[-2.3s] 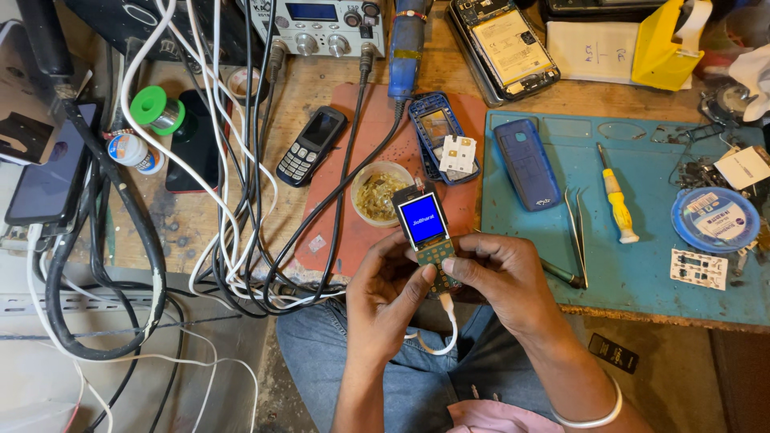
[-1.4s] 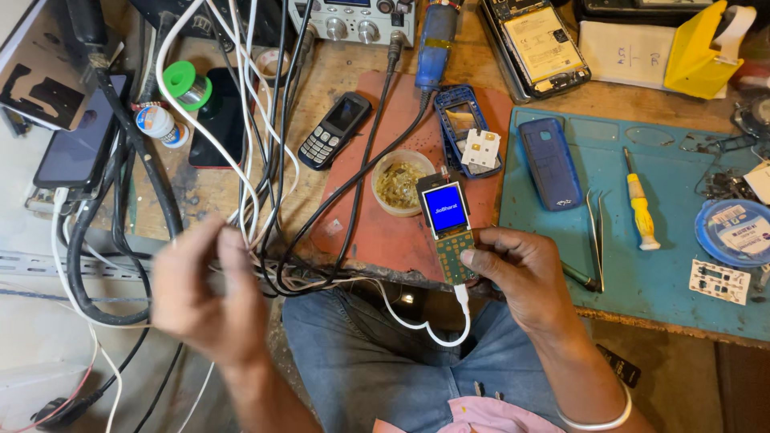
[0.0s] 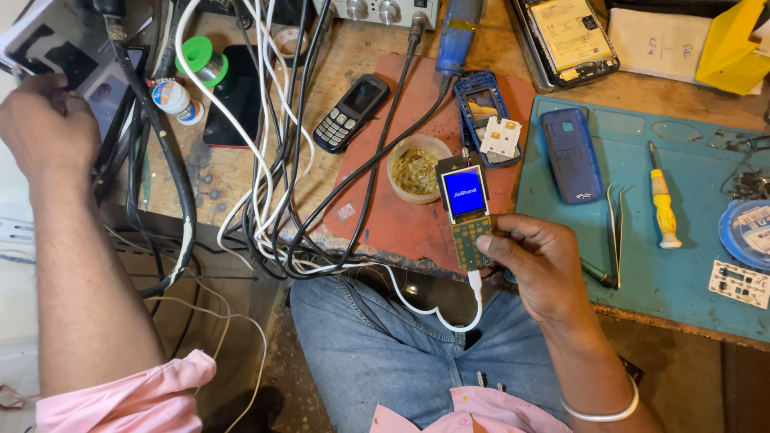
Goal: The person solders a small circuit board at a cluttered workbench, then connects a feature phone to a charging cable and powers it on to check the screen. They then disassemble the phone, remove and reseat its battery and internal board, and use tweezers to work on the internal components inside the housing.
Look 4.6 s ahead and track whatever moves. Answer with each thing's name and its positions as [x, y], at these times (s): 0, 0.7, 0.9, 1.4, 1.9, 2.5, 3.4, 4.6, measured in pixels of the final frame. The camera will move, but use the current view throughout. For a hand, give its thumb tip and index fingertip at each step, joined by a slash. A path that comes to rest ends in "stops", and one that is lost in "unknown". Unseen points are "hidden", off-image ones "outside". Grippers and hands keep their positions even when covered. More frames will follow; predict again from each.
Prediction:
feature phone circuit board with screen: [467, 213] [468, 214] [465, 216] [459, 216] [457, 217] [458, 217] [458, 217] [439, 219]
white charging cable: [464, 328] [465, 329] [463, 330] [461, 331] [461, 332] [461, 331] [461, 333] [450, 335]
flat glossy panel with black patch: [58, 43] [100, 47] [114, 48] stops
left hand: [71, 81]/[63, 58] [2, 92]/[22, 72] [58, 128]/[61, 112] [405, 245]/[400, 227] [409, 386]/[240, 280] [418, 237]/[407, 266] [418, 236]/[408, 265] [397, 239]/[397, 260]
right hand: [487, 241]/[480, 229] [487, 242]/[479, 230] [485, 242]/[478, 232] [479, 244]/[470, 235] [481, 245]/[470, 233] [477, 245]/[468, 234] [479, 246]/[469, 235] [460, 251]/[454, 245]

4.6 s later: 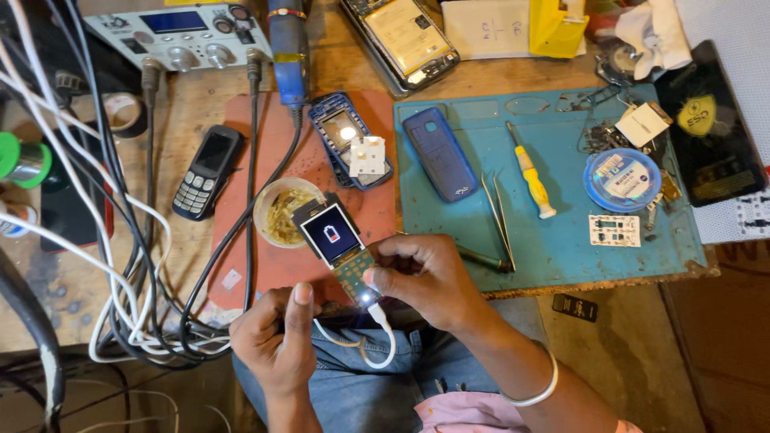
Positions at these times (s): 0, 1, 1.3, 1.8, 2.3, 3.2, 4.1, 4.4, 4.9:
feature phone circuit board with screen: [340, 250] [342, 249] [345, 249] [349, 247] [349, 247] [364, 239] stops
white charging cable: [383, 364] [386, 364] [388, 363] [389, 362] [390, 362] [398, 354] stops
left hand: [301, 285]/[310, 305] [305, 284]/[312, 305] [310, 282]/[314, 306] [313, 281]/[317, 305] [314, 281]/[316, 305] [323, 275]/[324, 305] stops
right hand: [369, 276]/[365, 270] [373, 275]/[365, 268] [374, 273]/[368, 265] [377, 273]/[370, 264] [376, 272]/[369, 265] [388, 263]/[379, 249] stops

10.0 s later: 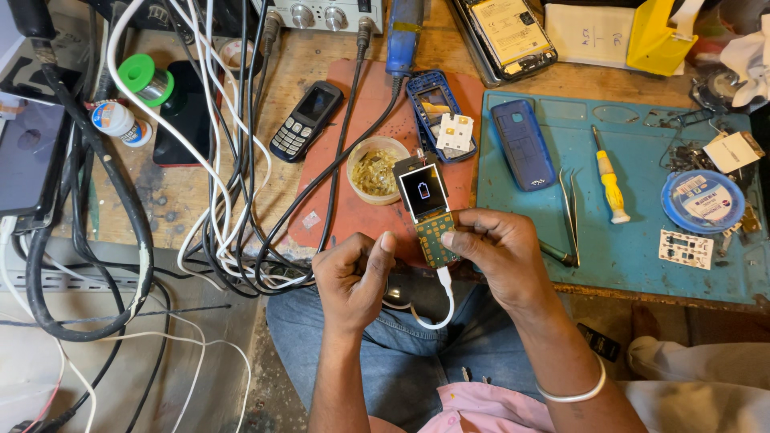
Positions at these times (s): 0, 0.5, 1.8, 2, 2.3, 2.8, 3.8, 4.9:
feature phone circuit board with screen: [427, 212] [428, 209] [422, 208] [420, 196] [427, 194] [390, 205] [306, 280] [378, 248]
white charging cable: [439, 325] [438, 324] [429, 319] [411, 284] [407, 292] [400, 306] [406, 308] [327, 276]
phone battery with white label: hidden hidden hidden hidden [437, 206] [453, 209] stops
left hand: [389, 236]/[385, 263] [425, 227]/[414, 225] [427, 227]/[420, 215] [420, 222]/[404, 197] [431, 232]/[412, 202] [385, 245]/[392, 211] [332, 332]/[336, 251] [408, 275]/[399, 257]
right hand: [448, 239]/[441, 226] [451, 235]/[440, 224] [453, 231]/[438, 223] [456, 229]/[436, 212] [454, 224]/[442, 207] [452, 214]/[474, 181] [391, 320]/[400, 286] [489, 293]/[469, 276]

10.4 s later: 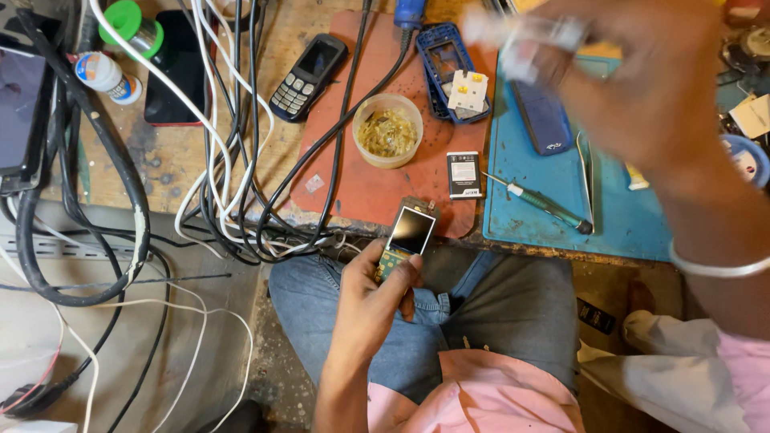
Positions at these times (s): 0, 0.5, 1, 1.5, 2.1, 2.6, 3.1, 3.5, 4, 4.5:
feature phone circuit board with screen: [405, 239] [405, 246] [405, 247] [406, 243] [404, 247] [403, 244] [404, 243] [404, 244] [404, 245] [432, 258]
small white wiping cloth: [517, 38] [419, 223] [407, 232] [424, 248] [429, 220] [412, 247] [425, 252] [452, 266] hidden hidden
left hand: [414, 260]/[415, 260] [427, 269]/[403, 254] [423, 268]/[404, 249] [423, 269]/[402, 250] [421, 267]/[398, 252] [420, 269]/[399, 244] [420, 267]/[397, 250] [421, 268]/[396, 254] [421, 268]/[397, 254] [409, 281]/[420, 255]
right hand: [506, 121]/[506, 92] [435, 261]/[414, 231] [428, 278]/[399, 232] [446, 290]/[414, 250] [447, 273]/[420, 219] [431, 295]/[405, 246] [443, 275]/[425, 251] [467, 252]/[471, 248] [505, 261]/[513, 254] [557, 285]/[546, 230]

